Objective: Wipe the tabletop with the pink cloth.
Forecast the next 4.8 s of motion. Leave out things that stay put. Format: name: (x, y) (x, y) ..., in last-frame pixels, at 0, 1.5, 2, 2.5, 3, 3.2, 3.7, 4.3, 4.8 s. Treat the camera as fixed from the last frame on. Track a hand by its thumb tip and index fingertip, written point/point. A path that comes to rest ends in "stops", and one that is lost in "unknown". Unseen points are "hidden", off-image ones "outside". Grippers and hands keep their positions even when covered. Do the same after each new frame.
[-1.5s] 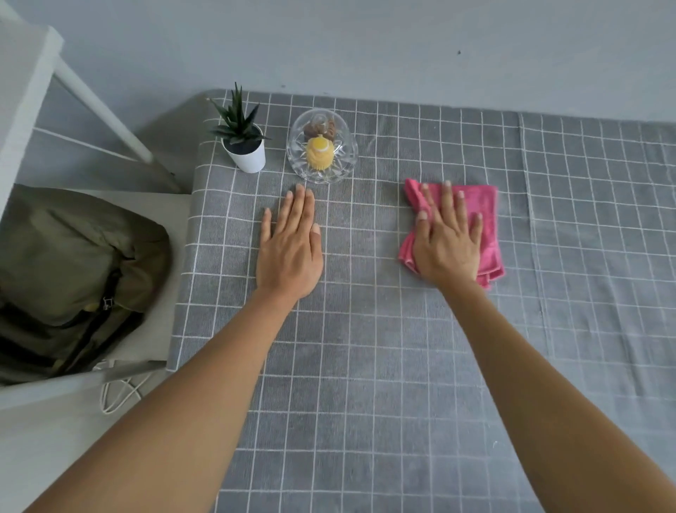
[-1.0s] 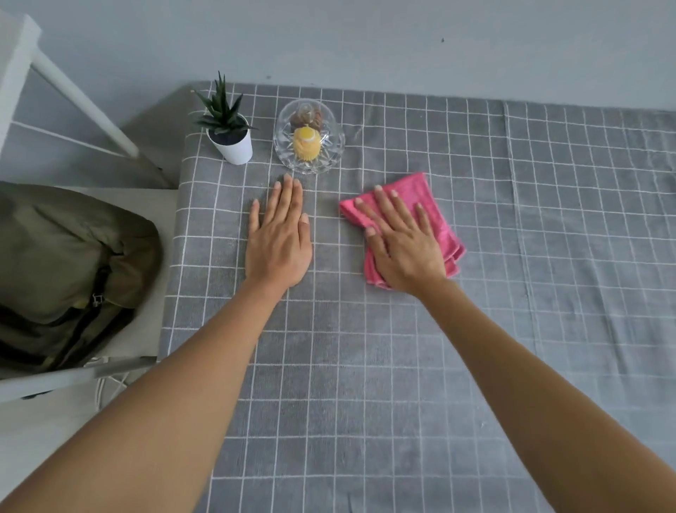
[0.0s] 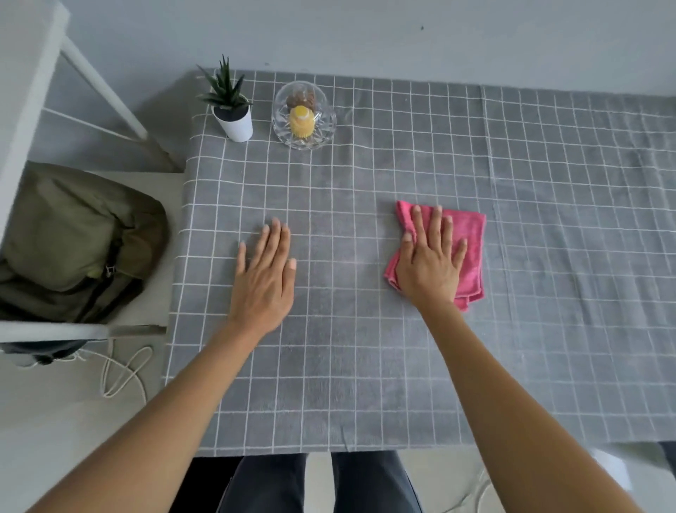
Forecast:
pink cloth: (437, 254) (378, 300) (431, 312) (505, 325) (453, 346) (543, 345) (440, 364) (502, 386) (494, 404)
left hand: (289, 260)/(282, 226) (274, 274)/(266, 238) (293, 285)/(283, 250) (371, 330)/(363, 291) (371, 330)/(364, 290) (371, 330)/(363, 291) (370, 330)/(362, 290) (354, 375)/(342, 331) (346, 380)/(336, 337)
right hand: (409, 235)/(420, 207) (343, 284)/(352, 251) (397, 299)/(398, 264) (478, 309)/(481, 276) (420, 344)/(414, 306) (512, 328)/(513, 293) (403, 357)/(405, 318) (468, 364)/(478, 328) (461, 389)/(462, 349)

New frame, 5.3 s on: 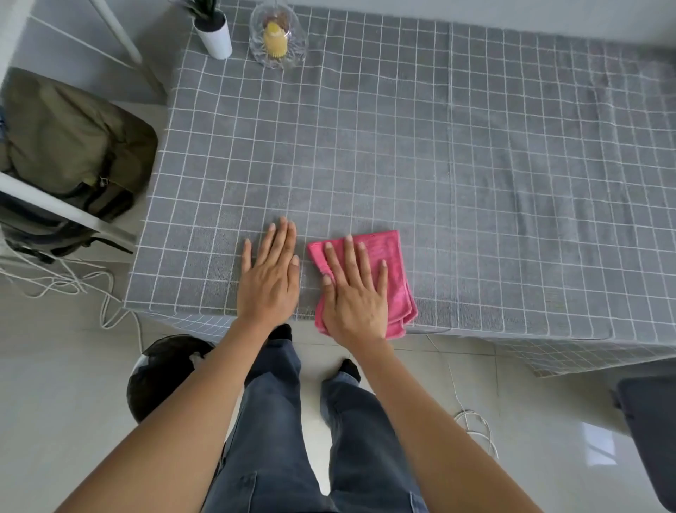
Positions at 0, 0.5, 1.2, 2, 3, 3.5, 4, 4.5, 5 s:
pink cloth: (362, 283) (466, 282) (535, 281) (534, 281) (475, 279) (515, 275) (526, 232) (472, 202) (449, 197)
left hand: (292, 257)/(288, 225) (296, 255)/(288, 224) (400, 247)/(396, 215) (398, 248)/(395, 216) (397, 246)/(395, 215) (402, 245)/(398, 215) (375, 158)/(368, 131) stops
right hand: (328, 275)/(331, 242) (439, 263)/(448, 234) (511, 260)/(524, 234) (509, 257)/(519, 231) (444, 272)/(441, 242) (491, 253)/(499, 225) (503, 207)/(515, 185) (449, 182)/(454, 158) (417, 185)/(416, 159)

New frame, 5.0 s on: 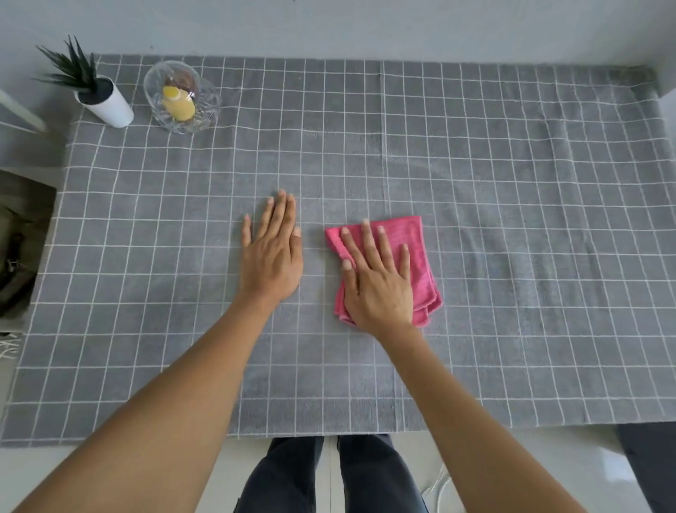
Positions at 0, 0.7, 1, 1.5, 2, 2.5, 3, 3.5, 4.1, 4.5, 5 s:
pink cloth: (384, 271) (391, 242) (447, 222) (382, 187) (369, 179) (375, 178) (370, 178) (407, 189) (477, 203) (467, 207) (512, 211)
left hand: (292, 229)/(286, 197) (295, 229)/(287, 195) (294, 181)/(287, 150) (306, 167)/(302, 136) (307, 168)/(302, 137) (306, 168)/(302, 136) (305, 168)/(301, 138) (304, 168)/(299, 137) (392, 182)/(388, 149) stops
right hand: (347, 260)/(345, 228) (351, 222)/(353, 194) (420, 196)/(430, 171) (350, 169)/(351, 142) (337, 158)/(343, 132) (343, 157)/(348, 131) (336, 157)/(341, 132) (374, 177)/(372, 148) (451, 184)/(456, 156) (441, 193)/(439, 164) (488, 192)/(493, 164)

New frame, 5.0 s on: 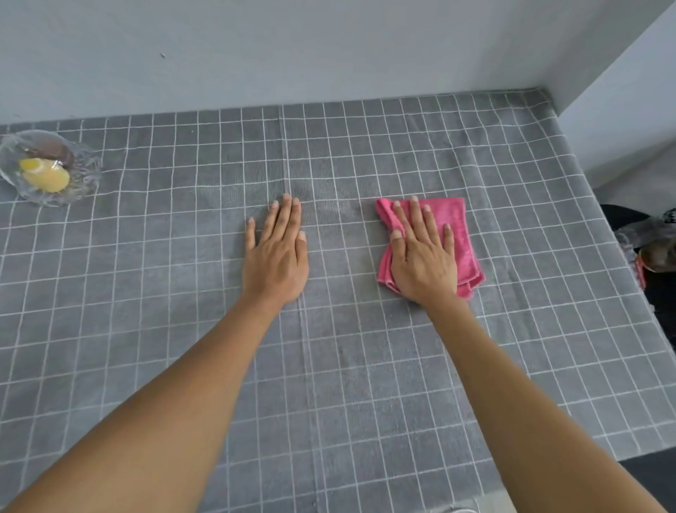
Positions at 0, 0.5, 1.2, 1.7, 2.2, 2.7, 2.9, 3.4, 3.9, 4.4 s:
pink cloth: (428, 246) (457, 249) (467, 267) (419, 323) (420, 330) (416, 321) (414, 321) (440, 324) (589, 325) (569, 377)
left hand: (297, 232)/(290, 198) (296, 230)/(290, 197) (305, 264)/(295, 228) (321, 353)/(302, 307) (397, 376)/(385, 322) (409, 384)/(389, 334) (429, 382)/(398, 316) (402, 362)/(413, 308) (535, 320)/(544, 255) (539, 434)/(555, 380)
right hand: (400, 230)/(402, 200) (426, 228)/(431, 199) (438, 245)/(435, 217) (372, 313)/(382, 274) (441, 391)/(442, 318) (451, 356)/(450, 306) (452, 352)/(448, 305) (500, 359)/(477, 319) (668, 314)/(630, 279) (625, 424)/(598, 393)

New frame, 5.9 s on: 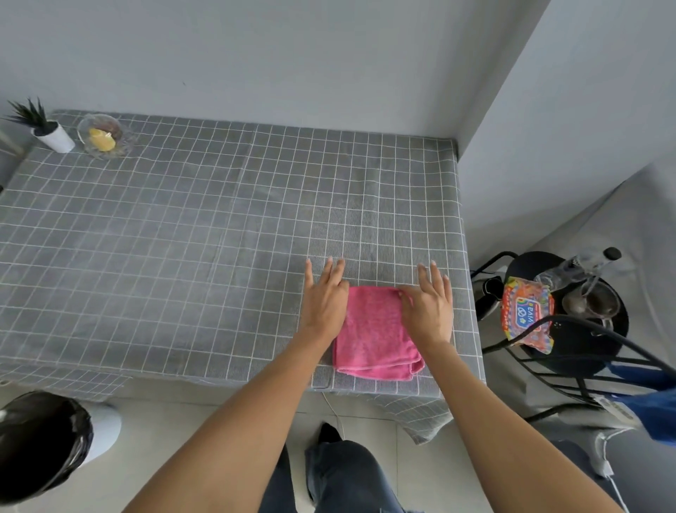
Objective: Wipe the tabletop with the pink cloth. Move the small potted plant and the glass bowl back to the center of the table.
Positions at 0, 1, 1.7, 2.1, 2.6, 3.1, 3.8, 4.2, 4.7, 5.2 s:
pink cloth: (377, 332) (379, 326) (393, 312) stops
small plant in white pot: (49, 132) (49, 132) (49, 132) (49, 132) (49, 132) (49, 132) (49, 132) (54, 134) (62, 132) (102, 147)
glass bowl with yellow item inside: (105, 136) (105, 136) (105, 136) (105, 136) (105, 136) (105, 136) (105, 136) (102, 137) (117, 145) (166, 174)
left hand: (344, 291)/(344, 290) (367, 316)/(356, 285) (208, 289)/(202, 262) (28, 285)/(21, 258) (3, 242)/outside (17, 191)/(7, 176) (45, 144)/(20, 120) (55, 132)/(55, 127) (66, 146)/(46, 114) (101, 163)/(87, 127)
right hand: (409, 295)/(400, 295) (391, 313)/(399, 286) (293, 301)/(308, 270) (137, 282)/(156, 249) (88, 227)/(104, 202) (96, 182)/(110, 161) (73, 146)/(100, 107) (79, 152)/(108, 116) (100, 160)/(120, 122) (147, 190)/(174, 152)

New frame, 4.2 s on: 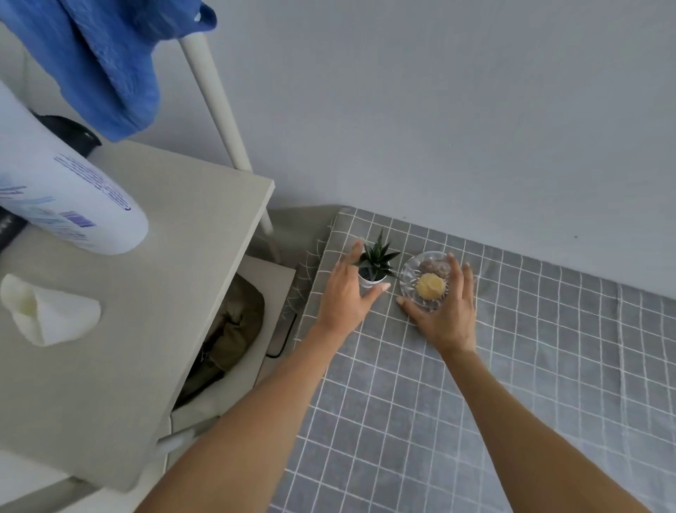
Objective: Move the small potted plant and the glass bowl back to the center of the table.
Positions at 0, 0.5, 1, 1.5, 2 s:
small plant in white pot: (373, 269) (386, 271) (469, 327) (616, 417) (618, 426)
glass bowl with yellow item inside: (429, 281) (449, 299) (546, 381) outside outside
left hand: (392, 281)/(363, 250) (386, 290)/(373, 243) (460, 348)/(457, 297) (606, 437)/(607, 384) (629, 446)/(599, 394)
right hand: (399, 299)/(447, 256) (422, 314)/(469, 274) (513, 397)/(580, 363) (675, 490)/outside (658, 479)/outside

